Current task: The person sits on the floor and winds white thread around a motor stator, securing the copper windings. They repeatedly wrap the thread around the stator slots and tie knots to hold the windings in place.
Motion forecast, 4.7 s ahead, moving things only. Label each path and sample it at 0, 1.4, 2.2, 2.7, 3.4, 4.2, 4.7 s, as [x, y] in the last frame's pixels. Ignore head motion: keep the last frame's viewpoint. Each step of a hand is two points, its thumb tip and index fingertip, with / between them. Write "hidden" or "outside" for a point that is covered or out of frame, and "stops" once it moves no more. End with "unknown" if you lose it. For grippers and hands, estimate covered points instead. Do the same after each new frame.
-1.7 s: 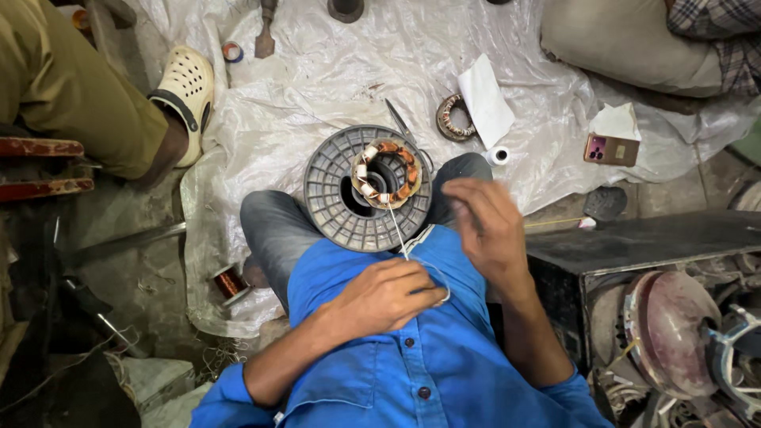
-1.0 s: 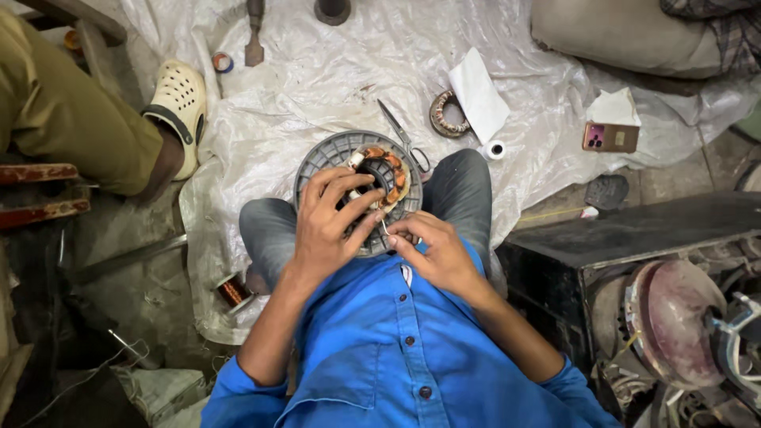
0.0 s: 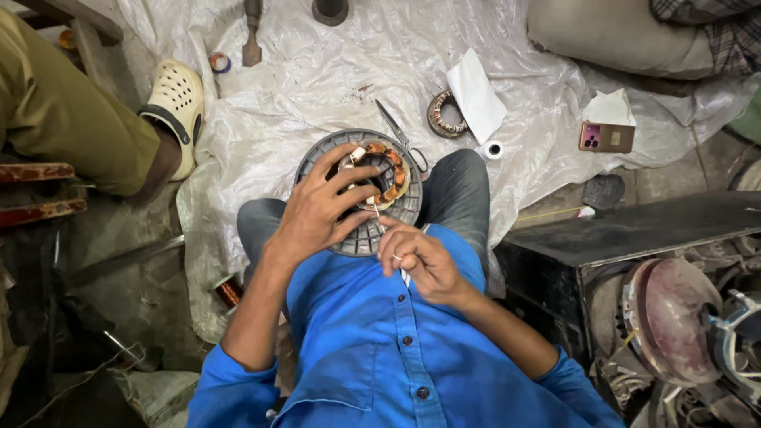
length of white thread: [380, 225] [472, 231] [384, 225] [379, 244] [379, 237] [380, 237] [379, 243]
left hand: [369, 216]/[373, 192] [401, 268]/[403, 255] [386, 242]/[385, 230] [369, 220]/[355, 194] [365, 215]/[359, 187] [365, 217]/[358, 192] [375, 234]/[374, 225]
right hand: [400, 261]/[400, 264] [667, 153]/[668, 139] [410, 226]/[412, 212] [421, 195]/[425, 192] [408, 175]/[410, 172] [399, 181]/[399, 175] [389, 190]/[388, 171]

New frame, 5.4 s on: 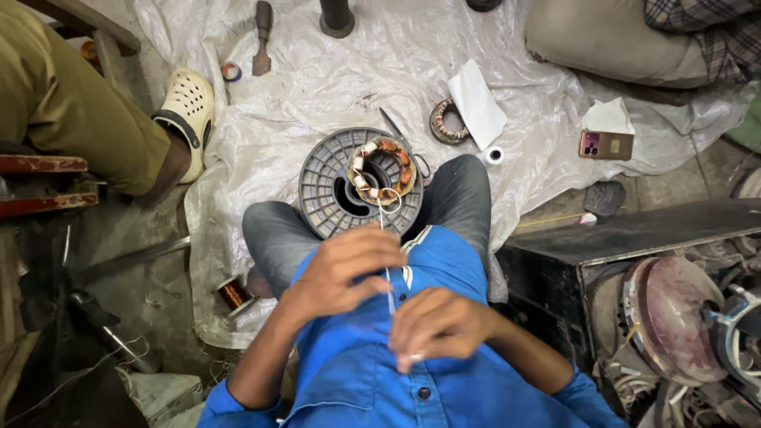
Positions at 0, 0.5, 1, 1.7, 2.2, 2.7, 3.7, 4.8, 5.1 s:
length of white thread: [386, 271] [391, 257] [382, 233] [388, 239] [382, 224] [382, 229] [380, 215] [386, 219] [379, 242]
left hand: [386, 296]/[391, 271] [420, 325]/[419, 312] [377, 204]/[376, 189] [382, 217]/[387, 192] [380, 215]/[387, 193] [380, 215]/[383, 190] [395, 246]/[391, 225] [375, 225]/[387, 230] [379, 220]/[362, 192]
right hand: [421, 353]/[419, 355] [414, 228]/[405, 223] [385, 265]/[381, 253] [387, 271]/[384, 259] [376, 256]/[373, 251] [380, 262]/[373, 259] [420, 258]/[413, 239] [437, 210]/[431, 205] [450, 191]/[450, 183]

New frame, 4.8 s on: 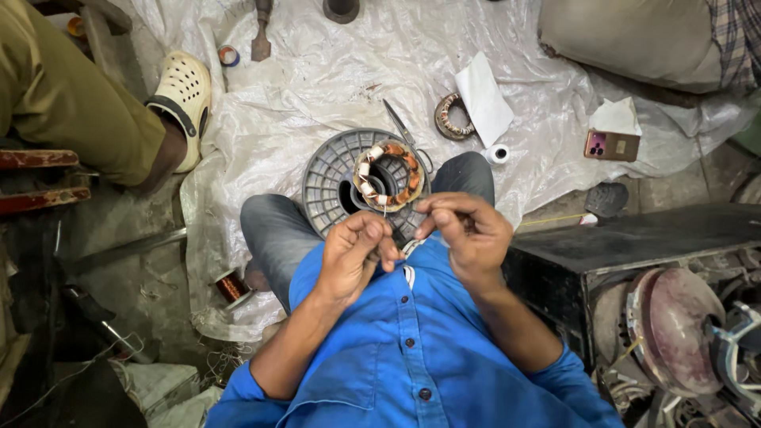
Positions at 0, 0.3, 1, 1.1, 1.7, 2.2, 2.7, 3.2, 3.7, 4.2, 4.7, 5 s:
length of white thread: [388, 219] [381, 244] [381, 241] [380, 241] [380, 245] [381, 245] [380, 241] [381, 253] [394, 286] [403, 255] [398, 294] [398, 264]
left hand: [377, 225]/[388, 230] [381, 221]/[364, 192] [385, 221]/[375, 191] [385, 221]/[375, 193] [386, 221]/[376, 190] [386, 218]/[372, 182] [381, 218]/[375, 193] [388, 242]/[391, 235] [349, 423]/[360, 405] [338, 301]/[345, 319] [383, 278]/[391, 273] [404, 295]/[410, 292]
right hand: [440, 212]/[435, 206] [455, 192]/[455, 184] [432, 188]/[430, 185] [432, 189]/[431, 186] [430, 189]/[432, 190] [404, 181]/[402, 175] [399, 170]/[397, 162] [409, 190]/[410, 168] [401, 251]/[388, 240] [407, 294]/[405, 285] [433, 244]/[417, 244] [399, 210]/[401, 198]

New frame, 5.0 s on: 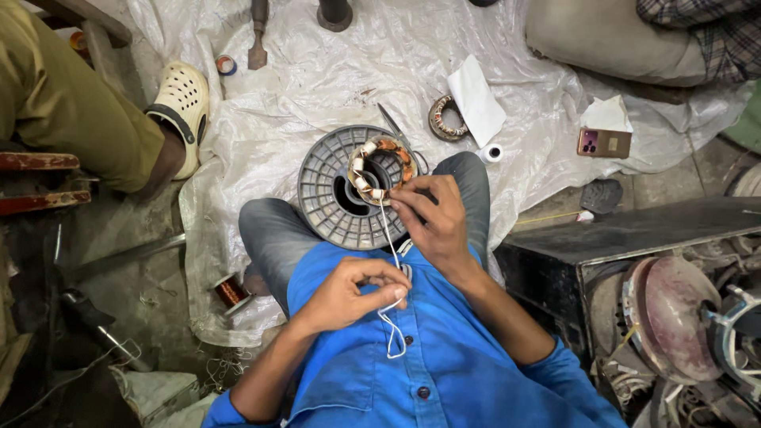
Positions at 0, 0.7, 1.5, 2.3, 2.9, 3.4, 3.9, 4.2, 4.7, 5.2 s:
length of white thread: [395, 259] [401, 258] [440, 298] [400, 219] stops
left hand: [400, 289]/[406, 287] [411, 297]/[413, 291] [407, 261]/[409, 242] [396, 235]/[391, 228] [382, 211]/[374, 198] [384, 202]/[377, 183] [380, 206]/[377, 183] [376, 211]/[376, 184] [382, 210]/[376, 182] [383, 210]/[377, 183]
right hand: [395, 205]/[397, 193] [393, 222]/[396, 210] [406, 274]/[395, 253] [421, 219]/[418, 213] [419, 211]/[424, 203] [418, 181]/[419, 178] [414, 173]/[414, 170] [407, 172]/[408, 166] [417, 170]/[418, 168] [407, 176]/[408, 170]

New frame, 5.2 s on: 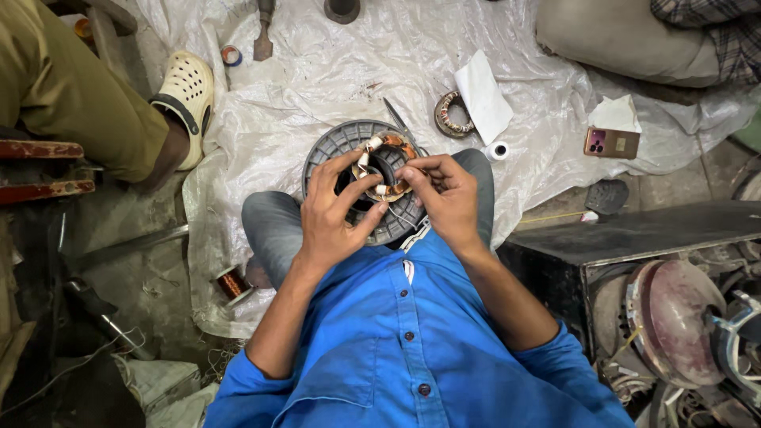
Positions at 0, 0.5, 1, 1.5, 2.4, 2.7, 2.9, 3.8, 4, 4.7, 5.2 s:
length of white thread: [401, 219] [403, 218] [377, 215] [378, 280] [397, 254] [411, 242] [406, 241] [399, 238] [393, 210] [413, 159] [443, 140]
left hand: [384, 205]/[377, 178] [387, 216]/[382, 200] [367, 275]/[363, 278] [191, 388]/[225, 398] [389, 194]/[387, 180] [385, 204]/[388, 180] [385, 205]/[392, 182] [391, 201]/[384, 179] [391, 198]/[388, 180] [398, 204]/[385, 179] [396, 205]/[385, 182]
right hand: [408, 171]/[409, 165] [396, 177]/[396, 164] [412, 194]/[411, 168] [377, 254]/[361, 249] [388, 333]/[375, 323] [445, 305]/[424, 296] [465, 305]/[441, 301] [474, 241]/[449, 259] [474, 194]/[451, 206] [495, 65]/[470, 57] [458, 82]/[429, 85]

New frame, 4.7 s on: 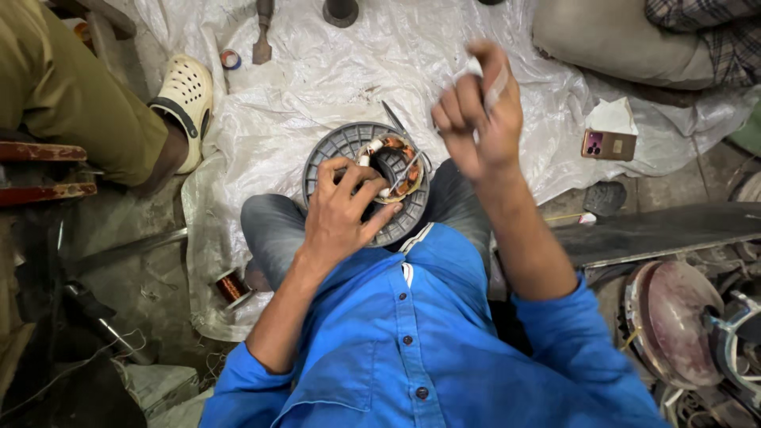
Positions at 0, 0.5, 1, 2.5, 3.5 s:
length of white thread: [411, 164] [441, 145] [386, 236] [399, 223] [406, 229]
left hand: [396, 208]/[384, 184] [394, 209]/[383, 186] [395, 205]/[387, 181] [382, 193]/[379, 180] [511, 404]/[547, 380]
right hand: [491, 71]/[467, 63] [455, 88]/[426, 91] [409, 253]/[386, 268] [408, 236]/[416, 242] [419, 218]/[415, 223]

